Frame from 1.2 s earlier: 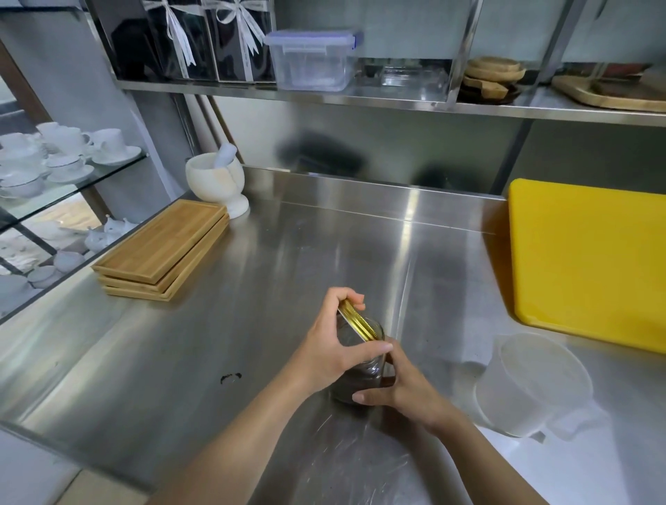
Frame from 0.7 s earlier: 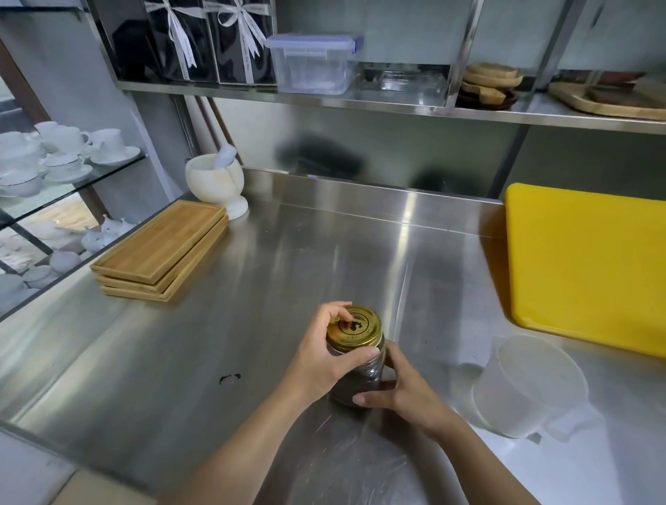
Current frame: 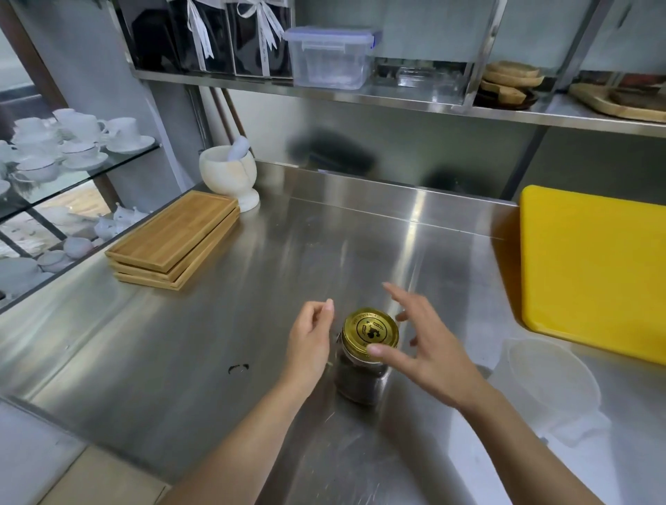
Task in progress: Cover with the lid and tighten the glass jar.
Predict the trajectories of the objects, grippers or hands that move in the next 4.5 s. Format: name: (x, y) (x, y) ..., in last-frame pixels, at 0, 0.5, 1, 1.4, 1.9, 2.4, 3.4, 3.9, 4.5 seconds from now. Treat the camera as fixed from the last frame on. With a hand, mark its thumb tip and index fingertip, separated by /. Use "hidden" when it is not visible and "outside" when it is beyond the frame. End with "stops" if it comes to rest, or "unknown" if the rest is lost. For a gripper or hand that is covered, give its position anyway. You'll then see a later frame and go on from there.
gold metal jar lid: (370, 332) (369, 340) (374, 341) (378, 341) (375, 338) (372, 334) (380, 343) (373, 346) (372, 346)
left hand: (332, 301)/(336, 317) (352, 318)/(351, 341) (343, 323)/(347, 361) (344, 322)/(337, 360) (343, 325)/(345, 368) (344, 324)/(350, 365) (346, 326)/(344, 366) (346, 325)/(348, 362) (357, 331)/(348, 365)
right hand: (367, 350)/(377, 281) (353, 369)/(344, 317) (340, 351)/(365, 316) (375, 374)/(350, 319) (361, 385)/(376, 317) (341, 349)/(390, 326) (369, 372)/(341, 320) (357, 367)/(359, 331) (350, 362)/(373, 334)

